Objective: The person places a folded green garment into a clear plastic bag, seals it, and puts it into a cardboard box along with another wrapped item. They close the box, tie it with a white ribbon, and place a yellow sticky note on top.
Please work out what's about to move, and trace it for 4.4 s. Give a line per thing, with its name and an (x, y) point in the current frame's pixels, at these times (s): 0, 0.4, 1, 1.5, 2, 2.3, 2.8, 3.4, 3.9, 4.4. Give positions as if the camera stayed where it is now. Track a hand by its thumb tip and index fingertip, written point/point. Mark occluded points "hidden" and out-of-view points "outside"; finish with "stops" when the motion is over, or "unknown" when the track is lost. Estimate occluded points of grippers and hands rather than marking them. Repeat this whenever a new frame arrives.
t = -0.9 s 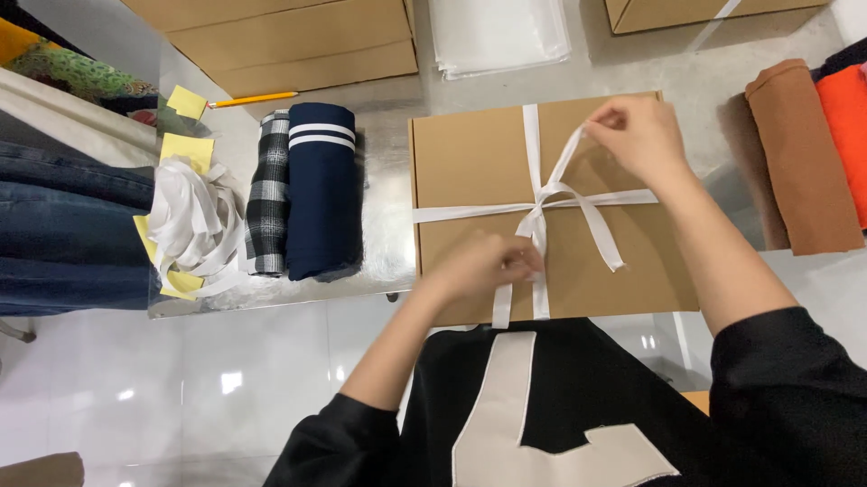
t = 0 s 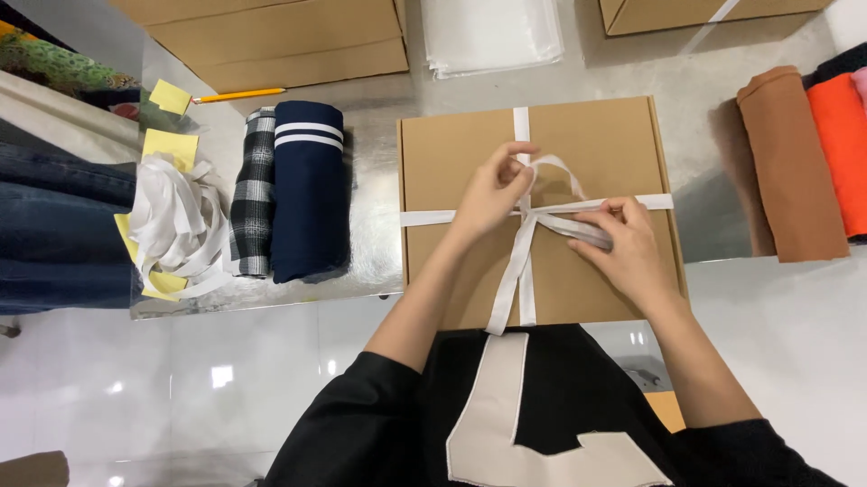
flat brown cardboard box: (536, 214) (536, 214) (536, 214) (532, 212) (525, 157) (505, 166) stops
white ribbon tied in a bow: (530, 215) (530, 215) (527, 216) (498, 162) stops
yellow pencil: (238, 95) (238, 95) (238, 95) (238, 95) (238, 95) (238, 95) (238, 95) (249, 109) (246, 112) (187, 59)
yellow sticky note pad: (171, 149) (171, 149) (171, 149) (171, 149) (171, 149) (171, 149) (171, 149) (186, 143) (176, 138) (114, 94)
left hand: (528, 175)/(534, 150) (467, 260)/(464, 250) (598, 270)/(596, 253) (426, 203)/(412, 188) (407, 155)/(398, 150) (321, 176)/(314, 172) (149, 182)/(147, 175) (170, 137)/(158, 122) (160, 123)/(149, 116) (92, 65)/(86, 63)
right hand: (571, 245)/(577, 219) (597, 183)/(598, 176) (591, 146)/(603, 116) (645, 185)/(659, 168) (609, 104)/(630, 76) (481, 72)/(485, 44) (279, 90)/(276, 70) (256, 109)/(251, 96) (253, 111)/(249, 102) (158, 82)/(156, 71)

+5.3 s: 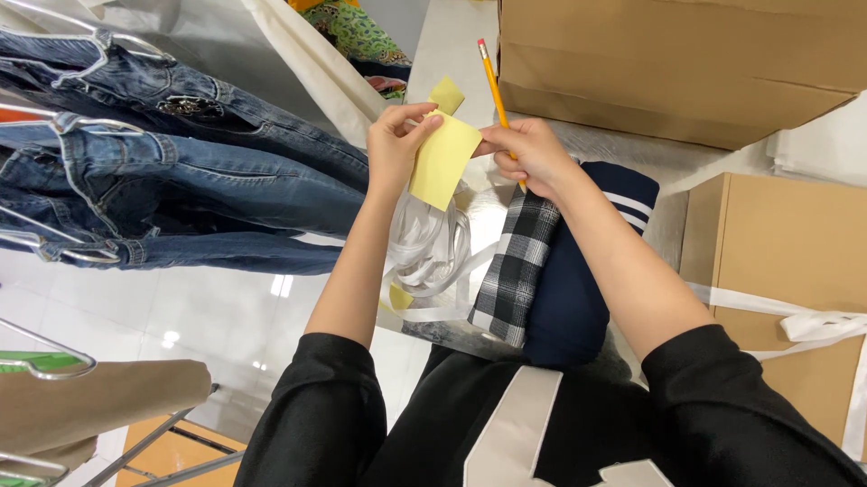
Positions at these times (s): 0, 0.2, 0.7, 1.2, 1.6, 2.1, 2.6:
yellow pencil: (501, 112) (502, 113) (507, 109) (511, 83) (568, 92) (565, 104) (658, 192)
yellow sticky note pad: (443, 160) (445, 158) (441, 140) (407, 103) (435, 124) (444, 147) (470, 177)
single yellow sticky note: hidden hidden (468, 135) (472, 112) (520, 125) (519, 142) (682, 162)
left hand: (440, 117)/(429, 104) (444, 116)/(433, 103) (427, 104)/(414, 98) (374, 77)/(372, 77) (439, 96)/(432, 85) (455, 106)/(437, 119) (627, 172)/(627, 119)
right hand: (480, 133)/(475, 140) (482, 137)/(474, 142) (488, 120)/(483, 123) (499, 104)/(497, 111) (545, 112)/(551, 116) (552, 135)/(554, 130) (670, 212)/(684, 230)

